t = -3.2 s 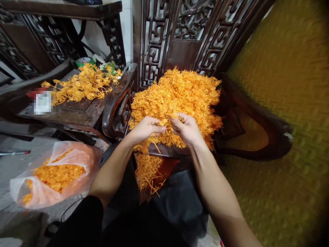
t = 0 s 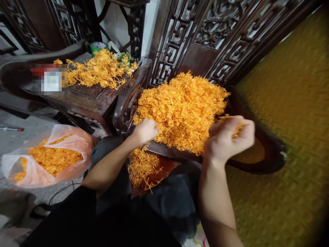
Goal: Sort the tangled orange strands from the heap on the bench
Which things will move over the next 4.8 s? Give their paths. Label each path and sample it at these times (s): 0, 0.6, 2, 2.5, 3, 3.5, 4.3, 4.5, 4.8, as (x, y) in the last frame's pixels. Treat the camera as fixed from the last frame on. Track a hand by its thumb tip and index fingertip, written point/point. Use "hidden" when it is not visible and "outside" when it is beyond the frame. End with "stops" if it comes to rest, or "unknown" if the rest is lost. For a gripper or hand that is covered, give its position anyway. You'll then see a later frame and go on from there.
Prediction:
thin branching orange sprig: (156, 132) (163, 126) (152, 118) (150, 118) (142, 112) (152, 115) (145, 114) (149, 118) (136, 115)
left hand: (159, 130)/(155, 136) (166, 117)/(164, 118) (164, 118)/(155, 115) (163, 112)/(152, 114) (158, 106)/(148, 109) (169, 118)/(158, 116) (155, 110)/(147, 113) (160, 113)/(152, 115) (150, 110)/(143, 113)
right hand: (222, 118)/(214, 127) (176, 131)/(178, 121) (174, 126)/(172, 122) (177, 127)/(178, 128) (193, 134)/(199, 140) (177, 128)/(173, 120) (184, 129)/(183, 119) (168, 130)/(167, 127) (171, 142)/(175, 141)

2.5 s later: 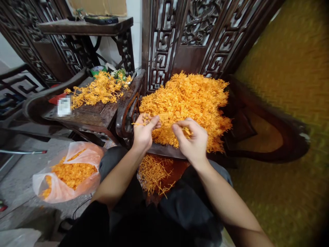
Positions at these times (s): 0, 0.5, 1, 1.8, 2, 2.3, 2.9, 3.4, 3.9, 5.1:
thin branching orange sprig: (148, 122) (140, 118) (149, 119) (143, 119) (147, 122) (137, 121) (140, 115) (141, 119) (139, 108) (168, 135)
left hand: (159, 115)/(150, 118) (153, 110)/(145, 114) (164, 119)/(154, 119) (152, 114)/(145, 118) (157, 116)/(150, 119) (148, 114)/(142, 119) (147, 112)/(140, 116) (148, 111)/(142, 118) (146, 101)/(141, 108) (160, 131)/(163, 123)
right hand: (173, 126)/(175, 127) (188, 131)/(194, 135) (174, 127)/(170, 121) (180, 127)/(178, 118) (166, 131)/(165, 128) (169, 141)/(171, 140) (165, 146)/(167, 146) (159, 132)/(160, 131) (165, 142)/(164, 143) (174, 128)/(179, 136)

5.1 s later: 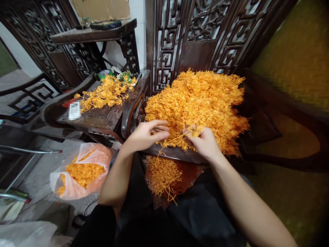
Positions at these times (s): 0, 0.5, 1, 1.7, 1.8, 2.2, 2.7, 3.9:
thin branching orange sprig: (175, 139) (165, 130) (170, 137) (177, 150) (171, 149) (164, 147) (167, 151) (174, 147)
left hand: (166, 134)/(169, 126) (171, 124)/(165, 124) unknown
right hand: (181, 131)/(188, 140) (178, 131)/(180, 130) (183, 143)/(187, 146) (211, 103)/(210, 112) (220, 99)/(217, 109) (199, 115)/(196, 109) (190, 126)/(194, 120) (215, 68)/(220, 65)

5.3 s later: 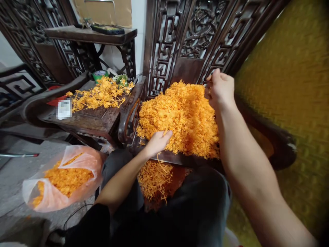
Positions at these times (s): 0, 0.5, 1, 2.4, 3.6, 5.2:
thin branching orange sprig: (160, 148) (160, 135) (163, 129) (154, 111) (151, 116) (155, 119)
left hand: (174, 131)/(165, 141) (173, 131)/(162, 143) (171, 122)/(162, 133) (162, 112)/(155, 115) (161, 114)/(151, 118) (162, 122)/(155, 118)
right hand: (217, 65)/(208, 81) (178, 108)/(168, 114) (168, 76)/(171, 92) (159, 89)/(169, 99) (179, 114)/(178, 103) (159, 119)/(159, 114)

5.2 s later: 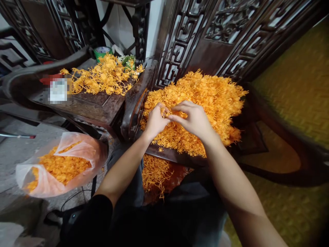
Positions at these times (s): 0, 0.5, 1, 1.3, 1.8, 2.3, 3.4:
thin branching orange sprig: (166, 113) (162, 118) (156, 114) (166, 132) (174, 140) (164, 143) (158, 137)
left hand: (173, 118)/(165, 113) (172, 121)/(163, 116) (171, 115)/(157, 115) (184, 128)/(166, 123) (185, 145)/(173, 140) (174, 145)/(166, 136) (160, 136)/(163, 123)
right hand: (171, 114)/(171, 108) (230, 76)/(226, 84) (197, 90)/(202, 80) (187, 124)/(186, 128) (203, 149)/(205, 132) (287, 138)/(274, 132) (163, 147)/(161, 147)

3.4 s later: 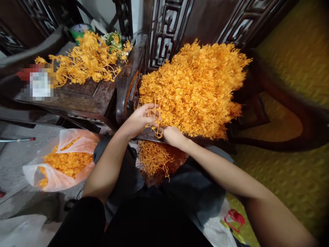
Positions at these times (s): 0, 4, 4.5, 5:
bunch of orange flower sprigs: (86, 62) (228, 89) hidden hidden
left hand: (158, 120)/(159, 107) (207, 113)/(196, 81) unknown
right hand: (163, 132)/(161, 132) (279, 81)/(265, 91) unknown

